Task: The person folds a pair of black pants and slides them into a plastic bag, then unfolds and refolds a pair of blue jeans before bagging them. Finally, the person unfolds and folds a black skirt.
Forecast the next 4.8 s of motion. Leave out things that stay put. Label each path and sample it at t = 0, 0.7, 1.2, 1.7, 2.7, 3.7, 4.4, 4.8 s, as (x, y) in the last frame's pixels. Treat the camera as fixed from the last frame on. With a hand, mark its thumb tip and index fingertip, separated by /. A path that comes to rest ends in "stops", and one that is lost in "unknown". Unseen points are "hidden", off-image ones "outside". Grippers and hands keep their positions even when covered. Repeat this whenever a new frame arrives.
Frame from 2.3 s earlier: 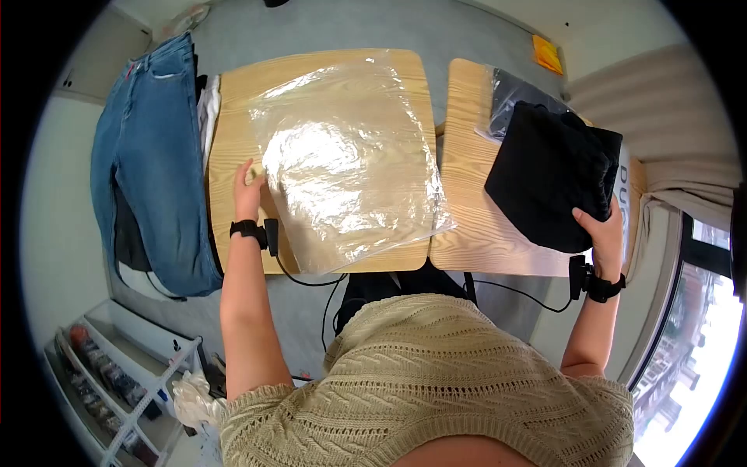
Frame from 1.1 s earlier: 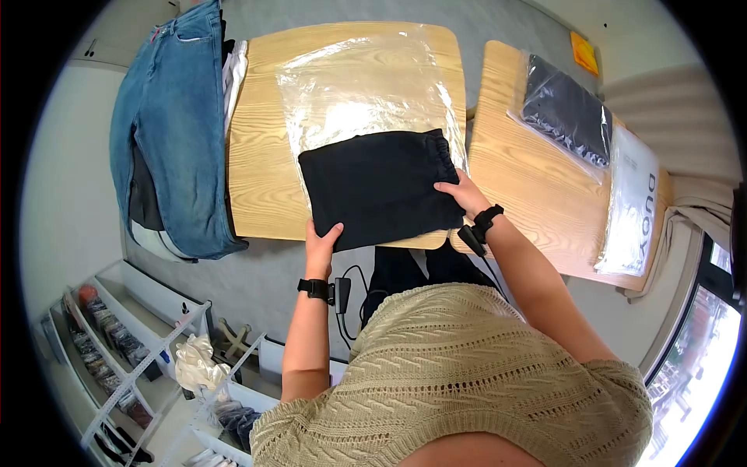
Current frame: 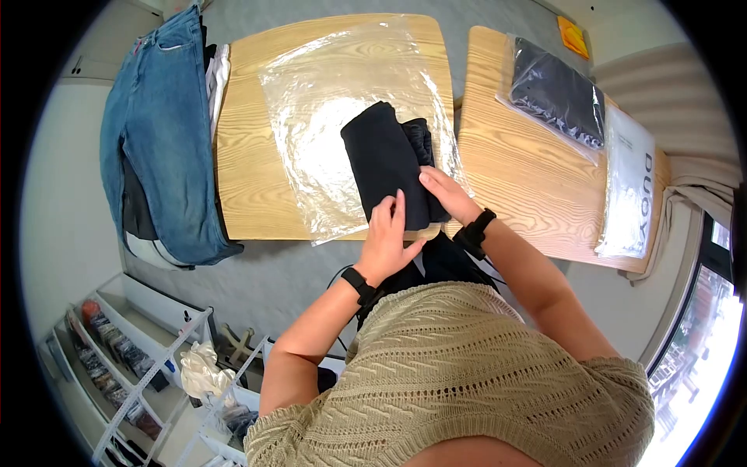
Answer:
black pants: (392, 166) (411, 162) (483, 167) (496, 172) (499, 203) (448, 219) (364, 120) (350, 145)
clear plastic bag: (356, 128) (336, 137) (347, 138) (352, 136) (365, 132) (390, 129) (350, 123) (331, 126)
left hand: (421, 237)/(400, 189) (349, 230)/(347, 217) (333, 237)/(337, 230) (332, 236)/(334, 231) (365, 224)/(370, 212) (369, 212)/(377, 159) (381, 235)/(410, 199) (372, 227)/(389, 198)
right hand: (419, 177)/(416, 166) (444, 181)/(439, 159) (513, 193)/(509, 167) (522, 197)/(519, 173) (520, 229)/(525, 194) (465, 228)/(461, 194) (378, 154)/(389, 124) (397, 123)/(396, 110)

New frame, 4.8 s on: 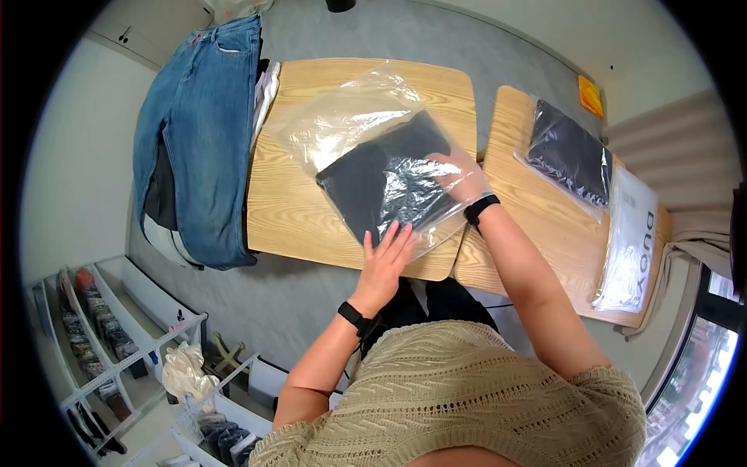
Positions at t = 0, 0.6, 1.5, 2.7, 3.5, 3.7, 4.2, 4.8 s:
black pants: (390, 181) (397, 181) (340, 120) (348, 126) (422, 275) (424, 256) (418, 113) (414, 152)
clear plastic bag: (379, 161) (384, 171) (365, 154) (379, 165) (415, 203) (424, 178) (426, 163) (417, 200)
left hand: (393, 258)/(413, 234) (415, 282)/(417, 256) (407, 297)/(407, 257) (353, 269)/(341, 246) (88, 260)/(97, 251) (111, 144)/(124, 152) (314, 240)/(327, 227) (337, 275)/(330, 255)
right hand: (429, 169)/(428, 157) (436, 213)/(437, 216) (368, 144)/(371, 142) (486, 182)/(485, 179) (693, 106)/(677, 106) (675, 85)/(666, 95) (533, 227)/(538, 217) (515, 242)/(514, 246)

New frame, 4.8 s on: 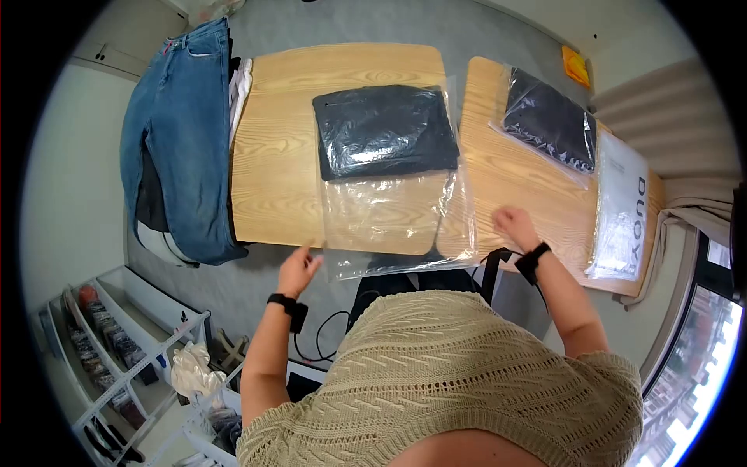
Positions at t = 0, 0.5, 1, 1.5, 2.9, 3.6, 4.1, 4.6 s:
black pants: (385, 131) (383, 132) (389, 129) (395, 126) (392, 133) (392, 159) (390, 166) (394, 173)
left hand: (320, 257)/(312, 238) (321, 147)/(326, 156) (330, 145)/(333, 153) (330, 143)/(332, 152) (334, 200)/(340, 193) (325, 217)/(333, 210) (308, 177)/(321, 189) (312, 199)/(320, 213)
right hand: (495, 212)/(494, 216) (445, 147)/(453, 147) (450, 154)/(454, 148) (454, 155)/(452, 152) (469, 186)/(459, 179) (475, 198)/(467, 193) (482, 152)/(470, 164) (482, 179)/(476, 190)

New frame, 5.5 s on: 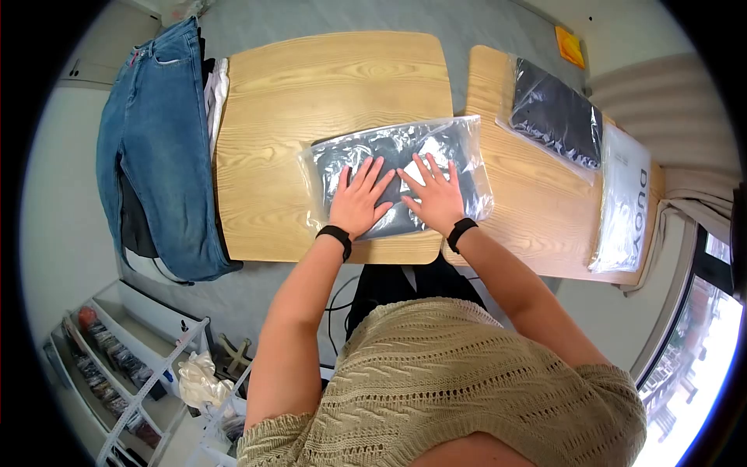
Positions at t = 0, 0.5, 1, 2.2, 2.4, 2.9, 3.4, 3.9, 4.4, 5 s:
black pants: (394, 180) (394, 180) (394, 180) (394, 180) (394, 180) (394, 180) (394, 179) (401, 166) (380, 117) (374, 141)
clear plastic bag: (396, 179) (396, 179) (396, 179) (396, 179) (396, 179) (396, 179) (397, 176) (405, 164) (380, 117) (374, 141)
left hand: (391, 201)/(394, 167) (388, 199)/(390, 167) (374, 198)/(378, 166) (379, 206)/(379, 174) (378, 208)/(378, 174) (377, 206)/(378, 177) (343, 241)/(348, 214) (323, 213)/(329, 187) (285, 144)/(273, 117) (300, 158)/(295, 153)
right hand: (406, 193)/(402, 167) (404, 192)/(399, 166) (423, 186)/(418, 160) (389, 199)/(384, 175) (387, 200)/(383, 175) (410, 203)/(405, 178) (471, 202)/(477, 193) (490, 182)/(507, 152) (464, 126)/(476, 92) (454, 134)/(453, 133)

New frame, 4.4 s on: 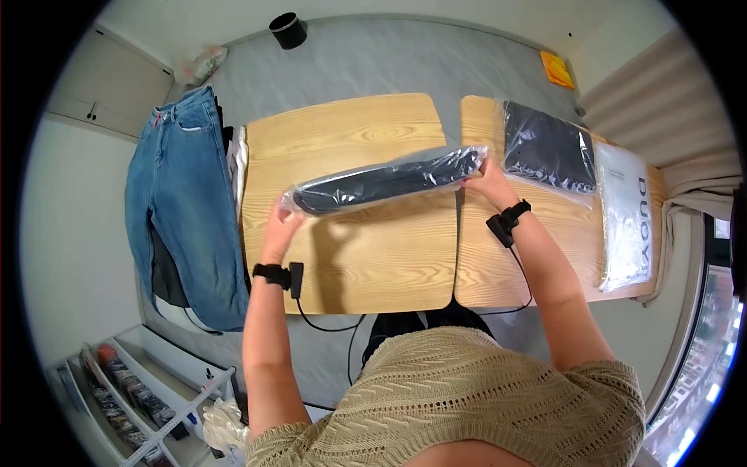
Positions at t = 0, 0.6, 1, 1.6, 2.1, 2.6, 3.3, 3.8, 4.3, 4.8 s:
black pants: (385, 181) (382, 202) (387, 244) (388, 242) (389, 240) (389, 240) (389, 240) (388, 241) (398, 250) (563, 178)
clear plastic bag: (385, 181) (382, 202) (387, 244) (388, 242) (389, 240) (389, 240) (389, 240) (388, 241) (398, 250) (562, 178)
left hand: (305, 211)/(292, 187) (319, 222)/(315, 218) (337, 270)/(332, 270) (349, 298)/(334, 274) (341, 289)/(317, 269) (388, 251)/(382, 222) (389, 251)/(383, 220) (330, 269)/(320, 271) (341, 284)/(334, 263) (514, 197)/(510, 168)
right hand: (458, 181)/(465, 147) (449, 190)/(450, 188) (443, 259)/(445, 226) (447, 276)/(454, 232) (449, 269)/(459, 242) (395, 249)/(388, 225) (394, 249)/(389, 225) (447, 242)/(456, 235) (459, 262)/(457, 238) (610, 221)/(608, 203)

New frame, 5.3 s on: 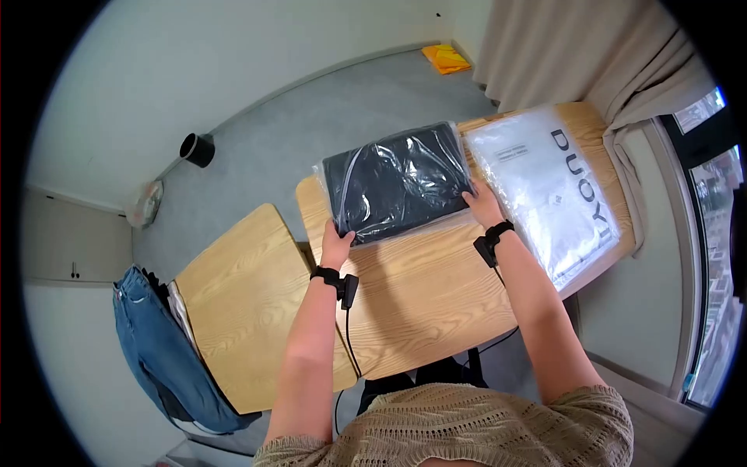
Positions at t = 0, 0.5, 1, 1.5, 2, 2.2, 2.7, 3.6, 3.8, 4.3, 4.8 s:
blue jeans: (160, 348) (160, 348) (160, 348) (169, 355) (161, 348) (152, 369) (221, 394) (227, 381) (216, 381) (272, 459) (350, 428)
left hand: (353, 228)/(340, 215) (266, 310)/(260, 300) (228, 421)/(221, 416) (203, 415)/(191, 413) (198, 402)/(200, 403) (189, 413)/(194, 418) (222, 435)/(227, 431) (163, 389)/(164, 384) (152, 441)/(152, 433) outside outside
right hand: (462, 190)/(468, 174) (429, 251)/(429, 247) (369, 316)/(356, 315) (253, 411)/(251, 407) (236, 421)/(235, 418) (235, 436)/(231, 424) (268, 404)/(261, 397) (295, 417)/(283, 406) (304, 416)/(292, 404) (347, 444)/(361, 410) outside

